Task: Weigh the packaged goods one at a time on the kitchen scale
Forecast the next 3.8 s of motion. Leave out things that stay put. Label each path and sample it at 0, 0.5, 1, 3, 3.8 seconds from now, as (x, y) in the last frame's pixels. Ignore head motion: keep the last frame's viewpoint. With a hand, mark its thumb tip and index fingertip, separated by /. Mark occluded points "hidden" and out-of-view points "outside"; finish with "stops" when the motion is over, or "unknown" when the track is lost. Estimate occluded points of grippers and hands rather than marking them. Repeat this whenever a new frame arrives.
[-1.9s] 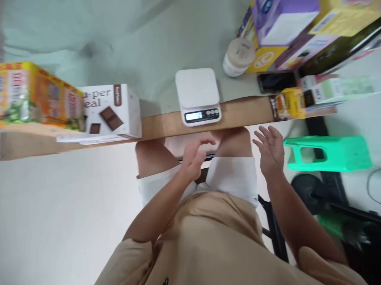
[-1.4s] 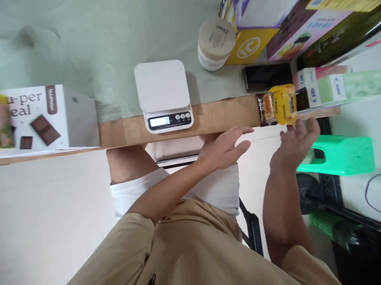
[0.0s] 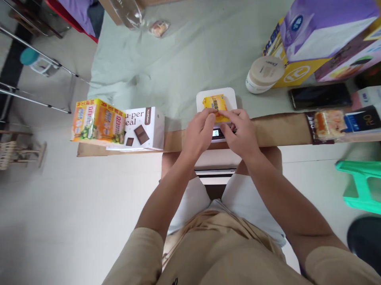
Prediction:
yellow soap packet: (215, 107) (214, 109) (214, 109) (72, 124) (74, 121)
left hand: (213, 111)/(221, 114) (178, 125)/(174, 142) (186, 130)/(177, 145) (3, 140)/(66, 128) unknown
right hand: (219, 124)/(216, 111) (252, 122)/(245, 127) (254, 121)/(248, 131) (74, 151)/(65, 137) (99, 138)/(91, 112)

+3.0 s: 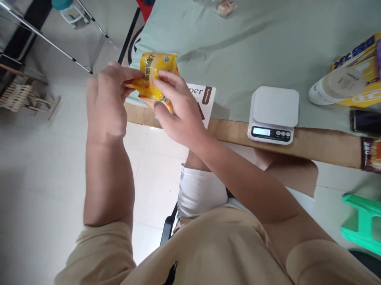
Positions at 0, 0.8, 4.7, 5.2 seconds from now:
clear-wrapped pastry snack: (377, 154) (377, 154) (377, 154) (264, 97)
right hand: (151, 102)/(144, 85) (173, 98)/(171, 67) (288, 127)/(299, 104) (266, 127)/(273, 99)

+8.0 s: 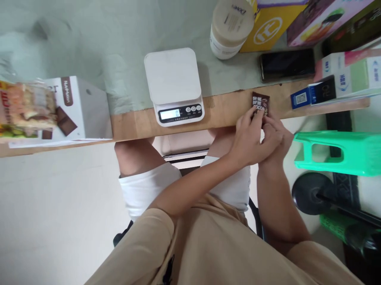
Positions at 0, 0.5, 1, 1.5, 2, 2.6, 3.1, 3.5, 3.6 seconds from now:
brown cocoa packet: (260, 106) (216, 86) (170, 79) (171, 83) stops
left hand: (274, 130)/(265, 111) (230, 125)/(221, 95) (166, 91)/(149, 57) (122, 111)/(128, 132) (141, 118)/(137, 135) (147, 117)/(140, 134) (152, 116)/(142, 133) (147, 114)/(144, 133) (156, 107)/(162, 109)
right hand: (263, 126)/(257, 117) (224, 108)/(212, 103) (176, 95)/(168, 100) (209, 101)/(206, 105) (212, 99)/(208, 110) (208, 99)/(205, 111) (205, 98)/(203, 112) (202, 101)/(200, 109) (188, 104)/(184, 93)

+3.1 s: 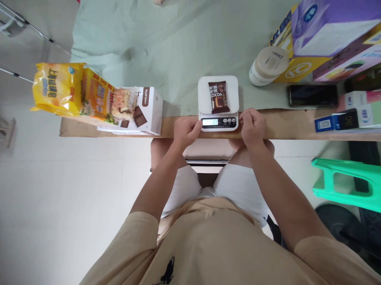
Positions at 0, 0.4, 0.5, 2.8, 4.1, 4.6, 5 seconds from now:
left hand: (202, 119)/(189, 131) (201, 117)/(191, 131) (212, 112)/(209, 115) (139, 148)/(147, 147) outside/(353, 140) unknown
right hand: (244, 111)/(240, 122) (243, 112)/(238, 119) (232, 114)/(228, 105) (181, 127)/(180, 124) unknown

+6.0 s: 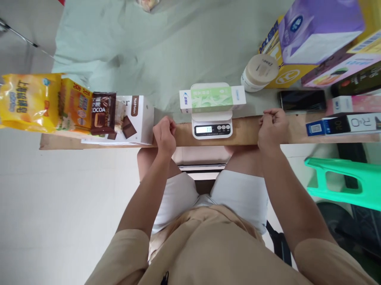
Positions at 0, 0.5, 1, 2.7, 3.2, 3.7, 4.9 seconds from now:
green and white toothpaste box: (213, 99) (213, 99) (213, 99) (141, 108) (131, 107) (130, 106) (169, 98)
left hand: (169, 113)/(173, 132) (169, 114)/(175, 133) (167, 114)/(175, 126) outside/(21, 195) (48, 135)/(51, 109) (13, 156)/(21, 144) (109, 157)/(108, 152)
right hand: (266, 116)/(263, 114) (263, 116)/(262, 115) (259, 116)/(258, 118) (133, 126)/(142, 123) (137, 127)/(140, 131) (154, 121)/(158, 119) (163, 118)/(174, 102)

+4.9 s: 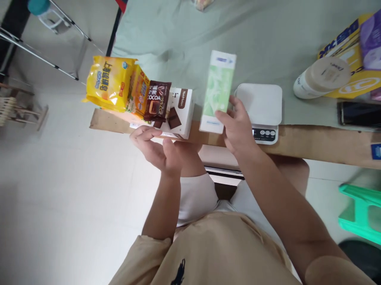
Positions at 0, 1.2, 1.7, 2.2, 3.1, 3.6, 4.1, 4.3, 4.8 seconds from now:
green and white toothpaste box: (218, 92) (202, 109) stops
black and silver R&O box: outside outside outside (353, 111) (268, 101) stops
left hand: (167, 140)/(162, 135) outside/(365, 142) outside (349, 118)/(312, 81) (236, 122)/(224, 136) (233, 126)/(219, 138) (232, 124)/(220, 139) (233, 123)/(221, 140) (245, 105)/(239, 92)
right hand: (210, 110)/(219, 97) outside outside outside/(378, 119) (335, 117)/(320, 131) (355, 114)/(322, 139) (364, 116)/(322, 140) (359, 117)/(322, 140) (310, 114)/(309, 103)

